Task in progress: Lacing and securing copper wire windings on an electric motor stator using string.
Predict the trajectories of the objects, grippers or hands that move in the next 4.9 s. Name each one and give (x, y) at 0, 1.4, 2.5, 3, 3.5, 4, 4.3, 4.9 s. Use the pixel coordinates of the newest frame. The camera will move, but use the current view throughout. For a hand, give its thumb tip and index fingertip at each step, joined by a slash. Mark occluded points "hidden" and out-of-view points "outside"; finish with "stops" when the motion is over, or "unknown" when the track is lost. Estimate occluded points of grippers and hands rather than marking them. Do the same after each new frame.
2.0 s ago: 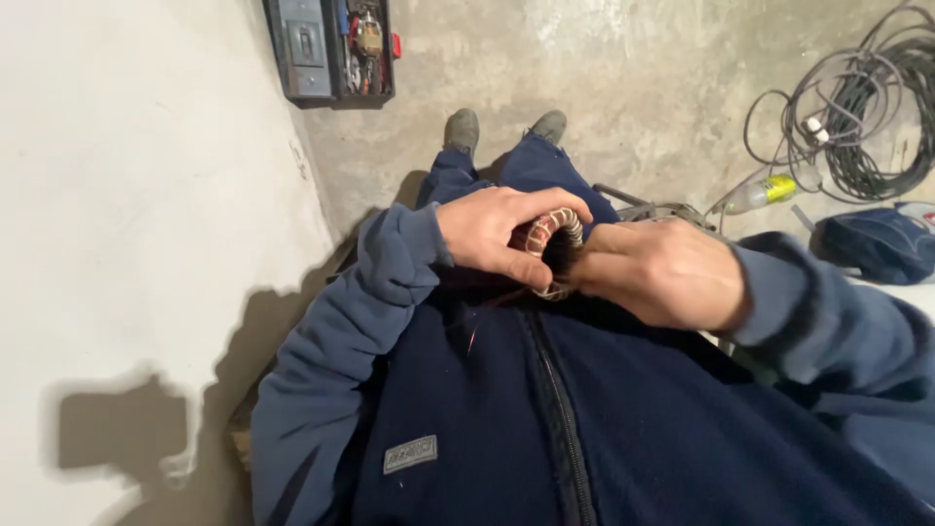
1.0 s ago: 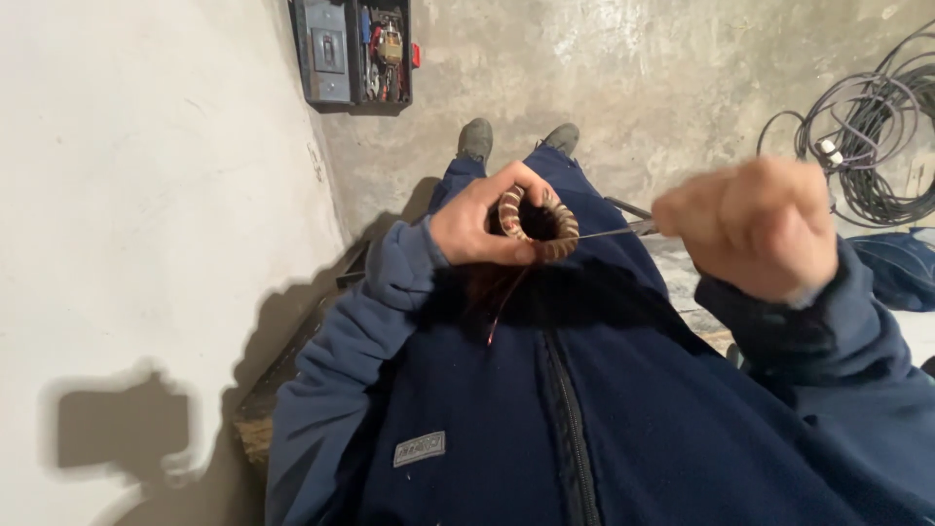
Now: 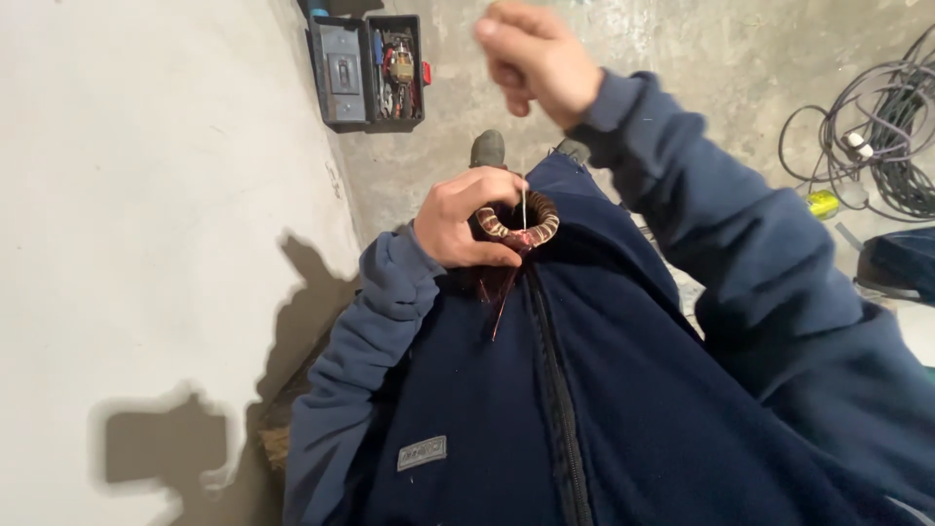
copper wire stator winding: (516, 226) (456, 266) (415, 268) (406, 261) (378, 308) (391, 304) (427, 301) (462, 284)
left hand: (521, 264)/(511, 202) (435, 276)/(418, 280) (395, 313)/(404, 248) (389, 313)/(398, 242) (352, 354)/(361, 273) (366, 357)/(389, 267) (386, 349)/(422, 269) (427, 338)/(459, 285)
right hand: (484, 27)/(500, 59) (457, 247)/(452, 234) (502, 274)/(476, 261) (455, 250)/(447, 240) (455, 345)/(407, 322) (438, 330)/(424, 296) (499, 337)/(450, 297) (533, 302)/(488, 293)

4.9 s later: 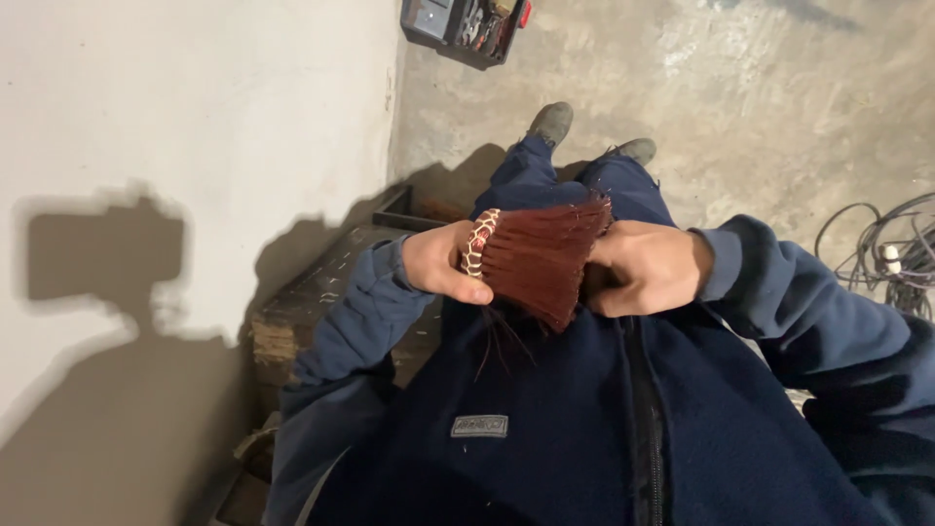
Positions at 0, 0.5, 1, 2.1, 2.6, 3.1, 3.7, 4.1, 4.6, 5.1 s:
copper wire stator winding: (535, 257) (549, 249) (556, 246) (556, 244) (577, 249) (605, 242) (579, 219) (563, 219) (610, 269) (607, 264)
white lacing string: hidden hidden hidden (655, 279) (634, 280) (683, 272) (645, 251) (639, 242) (681, 261) (623, 260)
left hand: (483, 298)/(530, 256) (505, 284)/(544, 255) (517, 274)/(551, 250) (518, 228)/(499, 258) (546, 203)/(544, 242) (585, 225)/(557, 231) (533, 216)/(555, 206) (497, 210)/(527, 188) (546, 264)/(571, 242) (561, 273)/(583, 250)
right hand: (599, 303)/(556, 276) (584, 263)/(561, 270) (586, 262)/(563, 251) (717, 310)/(693, 304) (808, 355)/(768, 349) (877, 381)/(850, 376) (778, 271)/(753, 293) (780, 242)/(744, 267) (757, 237)/(747, 263) (630, 268)/(645, 152)

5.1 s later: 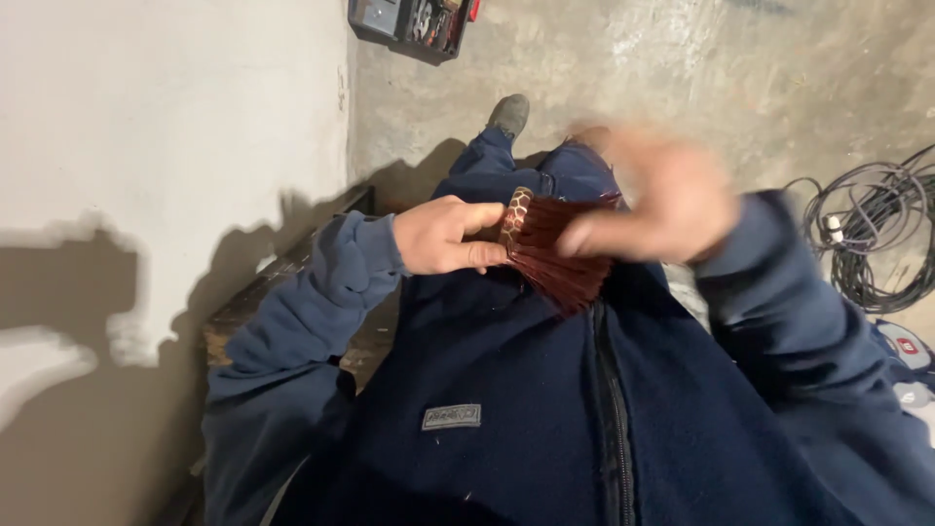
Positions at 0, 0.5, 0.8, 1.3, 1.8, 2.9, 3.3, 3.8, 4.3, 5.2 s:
copper wire stator winding: (552, 245) (537, 248) (542, 248) (589, 223) (608, 212) (672, 167) (761, 90) (772, 89) (843, 239) (765, 268)
white lacing string: (570, 241) (492, 243) (505, 243) (557, 224) (590, 184) (780, 123) outside outside outside (864, 237)
left hand: (508, 257)/(530, 234) (474, 270)/(453, 250) (473, 287)/(459, 274) (511, 246)/(528, 254) (551, 183)/(548, 195) (791, 95)/(812, 104) outside outside (917, 145)/(906, 192) (796, 218)/(834, 245)
right hand: (572, 247)/(578, 132) (534, 295)/(508, 202) (540, 289)/(516, 195) (594, 271)/(570, 160) (626, 255)/(578, 156) (660, 200)/(667, 135) (839, 50)/(761, 20) (847, 61)/(800, 23) (912, 276)/(792, 146) (794, 348)/(728, 202)

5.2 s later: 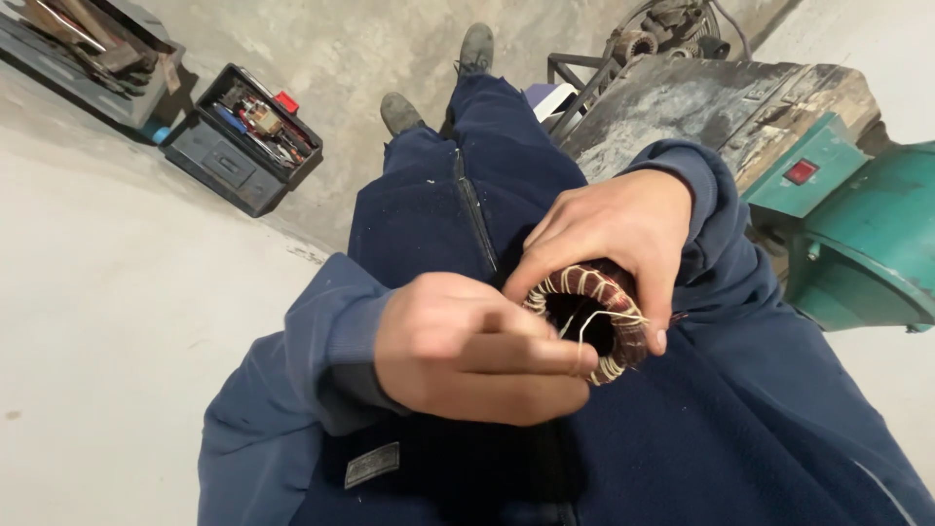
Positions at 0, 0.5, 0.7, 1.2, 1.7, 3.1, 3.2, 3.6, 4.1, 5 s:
copper wire stator winding: (590, 316) (548, 236) (524, 156) (439, 197) (464, 230) (498, 158) (500, 152) (500, 190) (537, 269) (538, 292)
white lacing string: (596, 316) (542, 234) hidden hidden hidden (520, 278) (503, 289) (536, 321) (524, 313) (500, 298)
left hand: (530, 382)/(566, 387) (503, 292)/(535, 286) (437, 119)/(446, 73) (331, 110)/(359, 114) unknown
right hand: (669, 355)/(516, 301) (618, 293)/(463, 215) (583, 158)/(455, 147) (477, 125)/(395, 180) (494, 161)/(410, 232) (547, 101)/(461, 131) (549, 98)/(462, 121) (544, 111)/(435, 169) (564, 210)/(476, 268) (559, 244)/(473, 293)

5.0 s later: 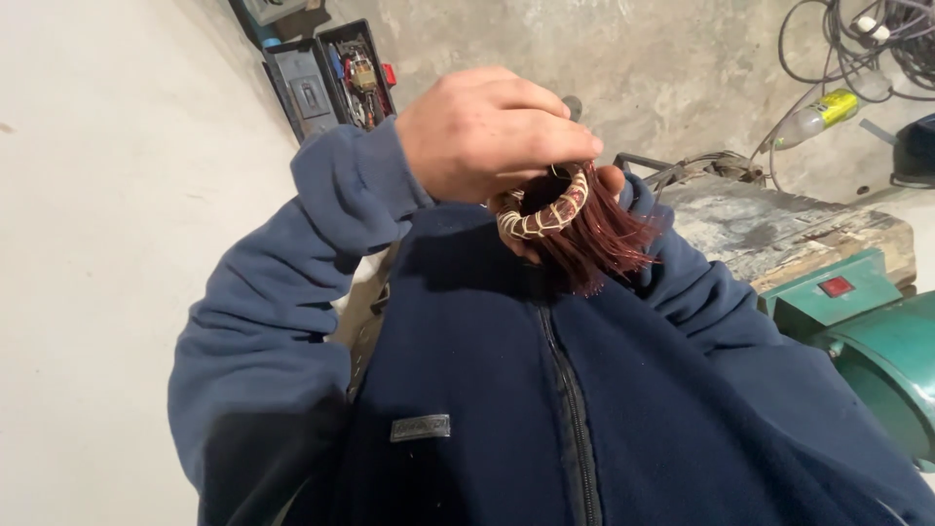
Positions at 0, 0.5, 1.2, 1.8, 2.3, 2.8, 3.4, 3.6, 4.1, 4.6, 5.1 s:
copper wire stator winding: (573, 224) (571, 219) (566, 185) (717, 207) (643, 456) (586, 442) (565, 465) (579, 490) (597, 506) (617, 523) (617, 523)
white lacing string: (555, 171) (537, 132) (473, 82) (643, 314) (765, 479) (638, 424) (601, 440) (586, 442) (583, 446) (577, 437) (565, 420)
red and black cutting pliers: hidden hidden hidden hidden (630, 384) (630, 384) (630, 384) (630, 384) (632, 357) (651, 399) (638, 348)
left hand: (551, 174)/(585, 148) (475, 96)/(446, 42) (407, 98)/(424, 101) outside (830, 420)/(754, 394) (683, 386)/(639, 362) (622, 417)/(592, 387) (598, 413)/(582, 393) (565, 403)/(559, 394) (565, 372)/(550, 362) (557, 373)/(541, 363)
right hand: (618, 177)/(510, 202) (620, 191)/(496, 221) (600, 194)/(504, 204) (627, 249)/(696, 178) (623, 375)/(621, 461) (561, 381)/(564, 458) (540, 406)/(553, 477) (537, 427)/(559, 501) (590, 367)/(636, 387) (651, 423)/(655, 421) (593, 350)/(632, 371)

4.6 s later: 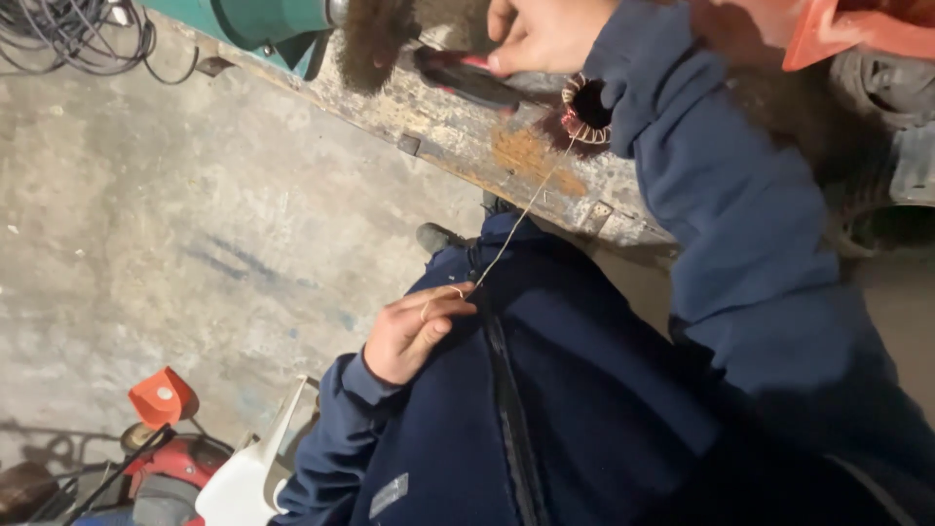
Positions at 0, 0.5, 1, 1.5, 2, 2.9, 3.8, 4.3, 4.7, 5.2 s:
white lacing string: (526, 210) (515, 238) (522, 225) (525, 216) (519, 218) (518, 222) (524, 211) (529, 209) (537, 195) (546, 194)
red and black cutting pliers: (470, 79) (452, 79) (505, 47) (547, 146) (592, 254) (548, 252) (541, 249) (537, 246) (546, 243) (557, 244)
left hand: (452, 324)/(466, 307) (459, 324)/(473, 310) (467, 328)/(475, 318) (462, 324)/(472, 313) (447, 317)/(466, 307) (454, 325)/(471, 310) (457, 335)/(472, 334) (522, 332)/(497, 343) (511, 235)/(503, 223) (527, 249)/(516, 248)
right hand: (487, 78)/(494, 37) (486, 125)/(479, 62) (535, 65)/(548, 64) (585, 52)/(553, 39) (591, 283)/(575, 266) (537, 281)/(538, 272) (524, 269)/(535, 256) (521, 263)/(534, 244) (535, 263)/(537, 247) (546, 264)/(534, 233)

